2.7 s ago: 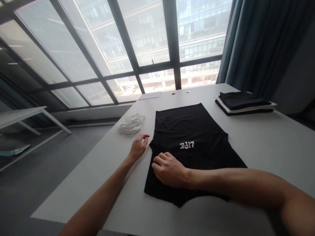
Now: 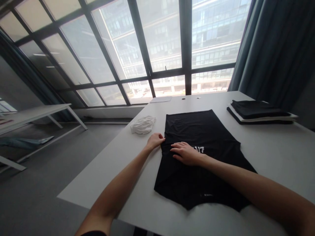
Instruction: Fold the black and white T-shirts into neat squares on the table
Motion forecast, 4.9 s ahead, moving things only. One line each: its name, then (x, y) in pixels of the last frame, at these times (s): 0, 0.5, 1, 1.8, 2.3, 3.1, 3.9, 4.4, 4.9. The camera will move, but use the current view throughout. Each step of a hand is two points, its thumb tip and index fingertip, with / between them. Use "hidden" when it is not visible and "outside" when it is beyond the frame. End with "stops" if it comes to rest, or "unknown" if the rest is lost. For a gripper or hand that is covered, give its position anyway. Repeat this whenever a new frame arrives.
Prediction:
left hand: (164, 139)/(163, 140) (161, 139)/(160, 141) (160, 139)/(161, 141) (160, 139)/(160, 142) (160, 140)/(160, 142) (160, 136)/(160, 140) (157, 134)/(159, 138) (166, 139)/(172, 138) (168, 136)/(170, 133)
right hand: (173, 156)/(170, 152) (174, 157)/(169, 151) (166, 138)/(162, 134) (169, 137)/(165, 133) (170, 141)/(165, 138) (169, 141)/(165, 139) (172, 138)/(167, 133) (170, 136)/(167, 135) (169, 127)/(167, 126)

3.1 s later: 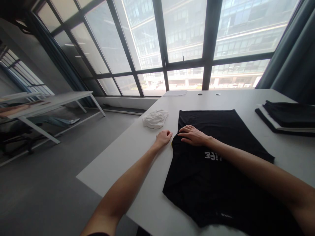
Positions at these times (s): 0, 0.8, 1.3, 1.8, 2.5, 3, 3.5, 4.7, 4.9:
left hand: (172, 133)/(171, 137) (169, 130)/(171, 134) (179, 138)/(185, 137) (181, 135)/(183, 131) (175, 130)/(176, 127) (171, 127)/(174, 128) (196, 155)/(200, 145) (194, 160)/(193, 145) (195, 163)/(199, 149)
right hand: (182, 140)/(177, 137) (186, 138)/(180, 130) (184, 135)/(179, 133) (183, 124)/(180, 122) (187, 119)/(186, 116) (180, 130)/(177, 127) (227, 135)/(221, 125) (251, 174)/(243, 156) (257, 183)/(244, 164)

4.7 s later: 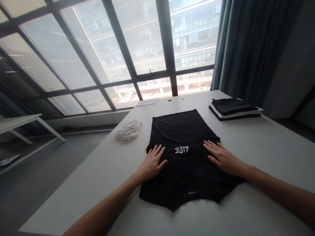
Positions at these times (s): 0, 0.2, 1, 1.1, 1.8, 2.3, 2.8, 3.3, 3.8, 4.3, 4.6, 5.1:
black T-shirt with yellow and white print: (183, 151) (183, 151) (183, 152) (183, 152) (183, 151) (183, 150) (183, 152) (183, 145) (181, 137) stops
left hand: (166, 160)/(165, 147) (166, 162)/(168, 149) (163, 205)/(166, 205) (162, 202)/(166, 205) (160, 192)/(169, 189) (160, 191)/(167, 184) (163, 207)/(166, 204) (158, 164)/(159, 165) (163, 136)/(160, 137) (162, 137)/(160, 139) (161, 134)/(161, 135) (161, 135)/(162, 135)
right hand: (208, 156)/(201, 145) (210, 162)/(201, 150) (227, 189)/(228, 194) (227, 188)/(230, 194) (225, 190)/(221, 186) (227, 192)/(222, 191) (231, 194)/(230, 199) (215, 151)/(214, 153) (192, 126)/(193, 129) (195, 130)/(201, 132) (197, 128)/(203, 130) (199, 129)/(200, 129)

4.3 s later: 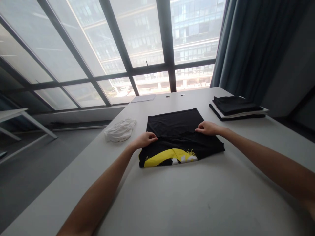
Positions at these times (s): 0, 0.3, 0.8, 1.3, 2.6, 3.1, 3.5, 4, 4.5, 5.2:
left hand: (159, 139)/(156, 141) (158, 136)/(158, 136) (158, 136)/(158, 136) (151, 131)/(152, 131) (147, 134)/(148, 130) (146, 155)/(144, 150) (147, 159)/(144, 146) (144, 163)/(143, 153) (144, 163)/(145, 154) (167, 145)/(164, 137)
right hand: (195, 131)/(201, 133) (197, 129)/(203, 131) (199, 130)/(200, 130) (200, 129)/(201, 130) (200, 124)/(200, 124) (218, 142)/(217, 141) (218, 144)/(217, 139) (219, 147)/(218, 140) (220, 147)/(219, 143) (188, 140)/(189, 132)

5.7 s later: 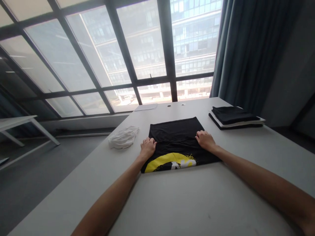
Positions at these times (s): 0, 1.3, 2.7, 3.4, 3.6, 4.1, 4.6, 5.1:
left hand: (156, 141)/(154, 143) (172, 156)/(171, 145) (158, 146)/(159, 141) (144, 168)/(143, 166) (145, 167)/(143, 167) (144, 172)/(143, 170) (145, 171)/(142, 170) (148, 148)/(151, 147)
right hand: (196, 136)/(197, 137) (191, 148)/(190, 140) (195, 141)/(194, 135) (227, 146)/(225, 146) (221, 150)/(223, 155) (222, 155)/(222, 158) (222, 156)/(223, 159) (206, 136)/(206, 137)

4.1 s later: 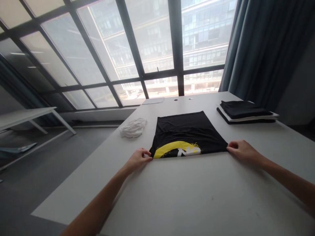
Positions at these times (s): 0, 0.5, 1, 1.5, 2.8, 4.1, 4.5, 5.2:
black T-shirt with yellow and white print: (187, 135) (186, 135) (186, 135) (186, 135) (186, 135) (189, 144) (190, 158) (187, 142)
left hand: (153, 159)/(151, 157) (153, 158)/(151, 157) (156, 138)/(159, 137) (171, 138)/(171, 133) (155, 160)/(160, 156) (147, 171)/(154, 169) (138, 182)/(145, 177) (157, 131)/(155, 129)
right hand: (228, 148)/(228, 151) (228, 148)/(229, 152) (213, 129)/(213, 131) (206, 127)/(207, 126) (225, 151)/(221, 148) unknown

